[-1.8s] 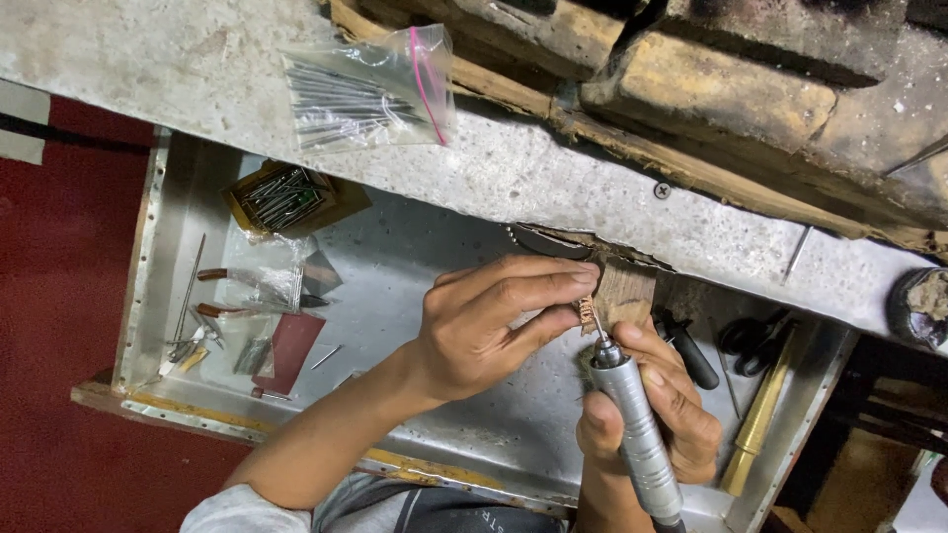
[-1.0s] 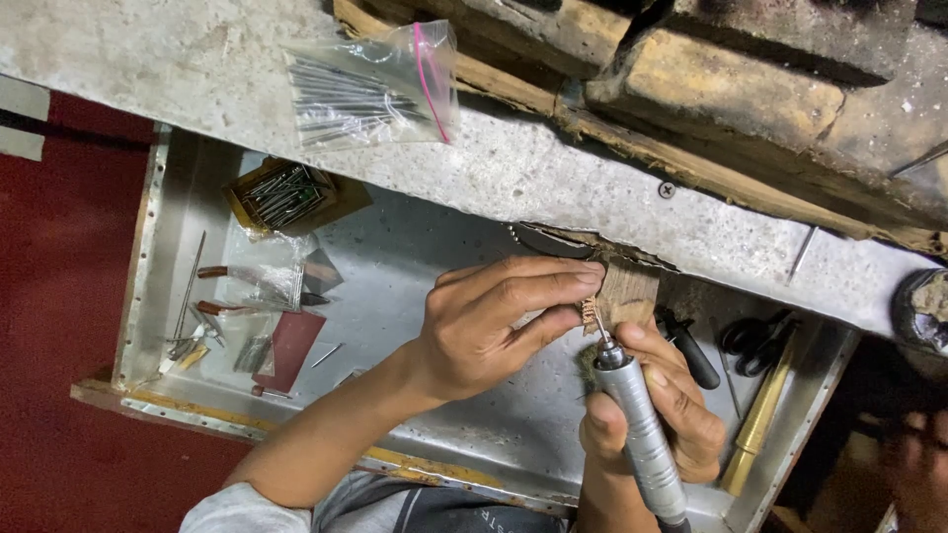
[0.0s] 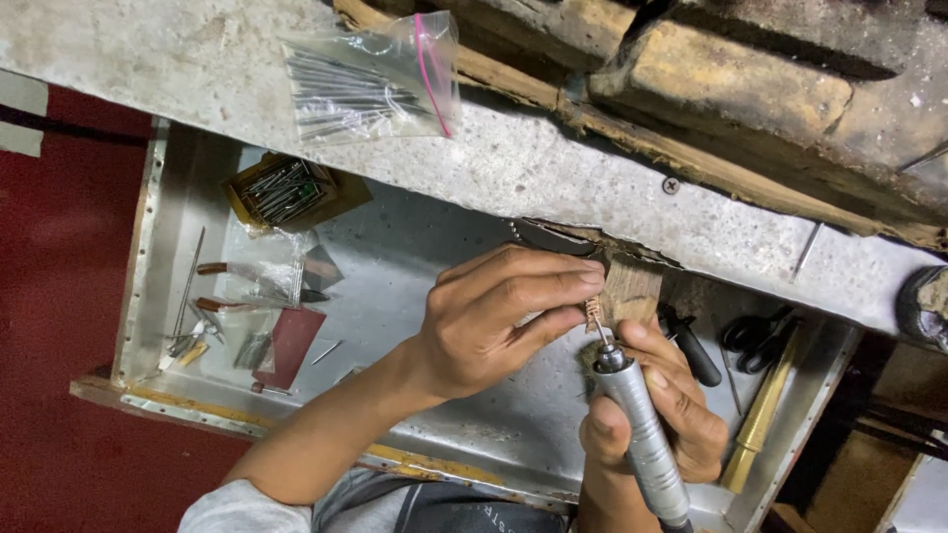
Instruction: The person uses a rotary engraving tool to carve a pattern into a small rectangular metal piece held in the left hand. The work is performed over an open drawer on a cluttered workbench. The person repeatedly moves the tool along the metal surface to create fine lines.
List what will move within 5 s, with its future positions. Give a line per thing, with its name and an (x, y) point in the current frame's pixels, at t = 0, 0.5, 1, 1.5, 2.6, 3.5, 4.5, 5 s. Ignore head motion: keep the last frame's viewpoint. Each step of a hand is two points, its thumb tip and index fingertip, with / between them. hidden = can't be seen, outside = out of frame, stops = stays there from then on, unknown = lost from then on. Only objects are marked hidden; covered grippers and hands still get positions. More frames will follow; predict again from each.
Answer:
left hand: (593, 312)/(589, 284) (593, 309)/(584, 278) (593, 309)/(583, 282) (591, 310)/(584, 280) (591, 307)/(588, 281) (594, 306)/(599, 279) (591, 323)/(566, 294) (595, 317)/(576, 287)

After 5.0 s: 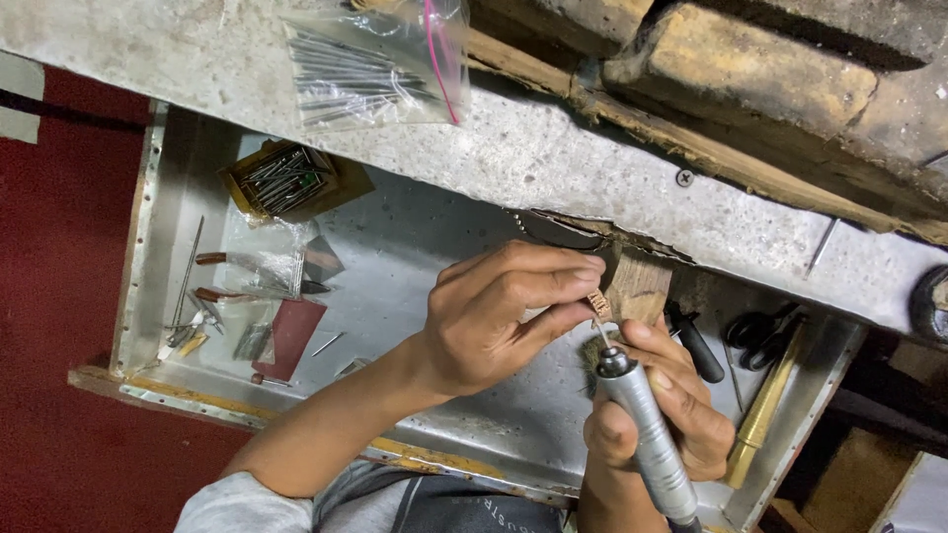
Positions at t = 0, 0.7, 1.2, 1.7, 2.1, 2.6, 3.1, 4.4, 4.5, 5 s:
silver rotary engraving tool: (649, 437) (658, 435) (657, 435) (651, 441) (649, 436) (648, 437) (651, 438) (653, 437) (653, 438) (678, 442)
small patterned copper-colored metal piece: (598, 303) (599, 304) (599, 304) (596, 301) (596, 302) (595, 302) (594, 303) (599, 303) (599, 304) (603, 333)
left hand: (603, 313)/(586, 282) (599, 305)/(591, 278) (598, 305)/(591, 278) (598, 308)/(580, 279) (598, 311)/(579, 281) (598, 313)/(576, 285) (598, 316)/(573, 290) (598, 311)/(585, 285) (597, 312)/(584, 282) (590, 326)/(609, 300)
right hand: (617, 423)/(660, 386) (634, 415)/(670, 386) (630, 421)/(668, 388) (621, 438)/(669, 398) (615, 421)/(660, 392) (613, 424)/(660, 392) (620, 423)/(664, 394) (622, 424)/(664, 390) (622, 422)/(664, 392) (657, 439)/(692, 397)

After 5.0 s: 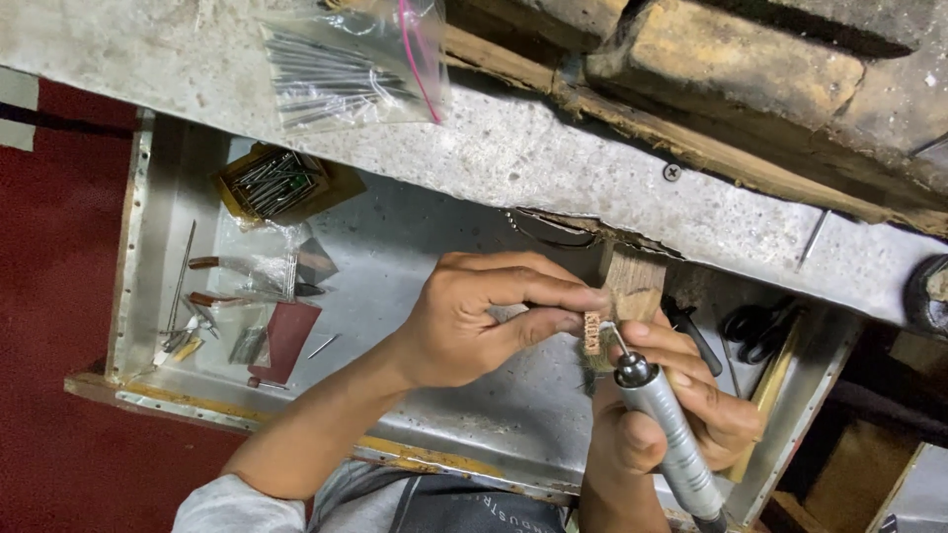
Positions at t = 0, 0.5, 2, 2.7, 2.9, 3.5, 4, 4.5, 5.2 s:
small patterned copper-colored metal piece: (592, 332) (602, 332) (614, 290) stops
left hand: (579, 325)/(597, 298) (580, 323)/(595, 303) (610, 291)/(612, 259) (613, 292)/(616, 263) (610, 290)/(616, 263) (608, 289)/(618, 263) (610, 286)/(619, 260) (609, 288)/(622, 267) (609, 287)/(620, 258)
right hand: (649, 437)/(685, 394) (639, 437)/(676, 398) (646, 412)/(688, 386) (643, 414)/(679, 377) (644, 415)/(681, 381) (640, 413)/(666, 379) (642, 419)/(681, 385) (644, 423)/(685, 388) (637, 418)/(680, 385)

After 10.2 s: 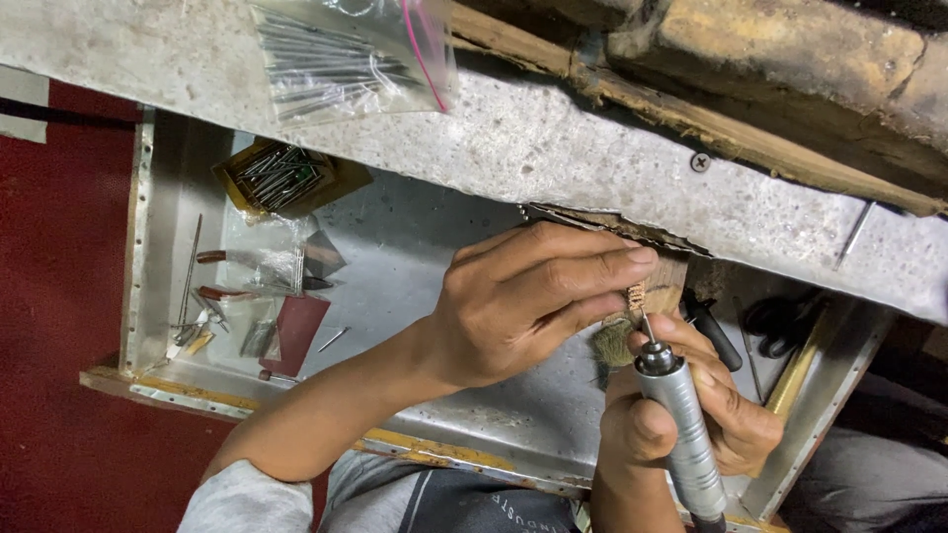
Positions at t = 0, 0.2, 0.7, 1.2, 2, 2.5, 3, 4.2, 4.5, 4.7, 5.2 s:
small patterned copper-colored metal piece: (635, 298) (636, 298) (636, 297) (637, 297) (636, 296) (635, 297) (637, 293) (630, 315) (626, 327) stops
left hand: (630, 294)/(637, 264) (630, 291)/(638, 262) (630, 292)/(638, 263) (630, 290)/(639, 263) (627, 289)/(638, 262) (629, 291)/(639, 264) (630, 289)/(639, 260) (607, 312)/(633, 281) (602, 311)/(635, 291) (604, 315)/(634, 288) (608, 321)/(635, 291)
right hand: (654, 435)/(703, 386) (655, 432)/(707, 391) (663, 440)/(705, 383) (655, 434)/(699, 385) (652, 437)/(697, 383) (666, 441)/(711, 389) (665, 440)/(710, 388) (673, 441)/(714, 395) (665, 452)/(706, 392) (662, 437)/(709, 379) (659, 432)/(702, 390)

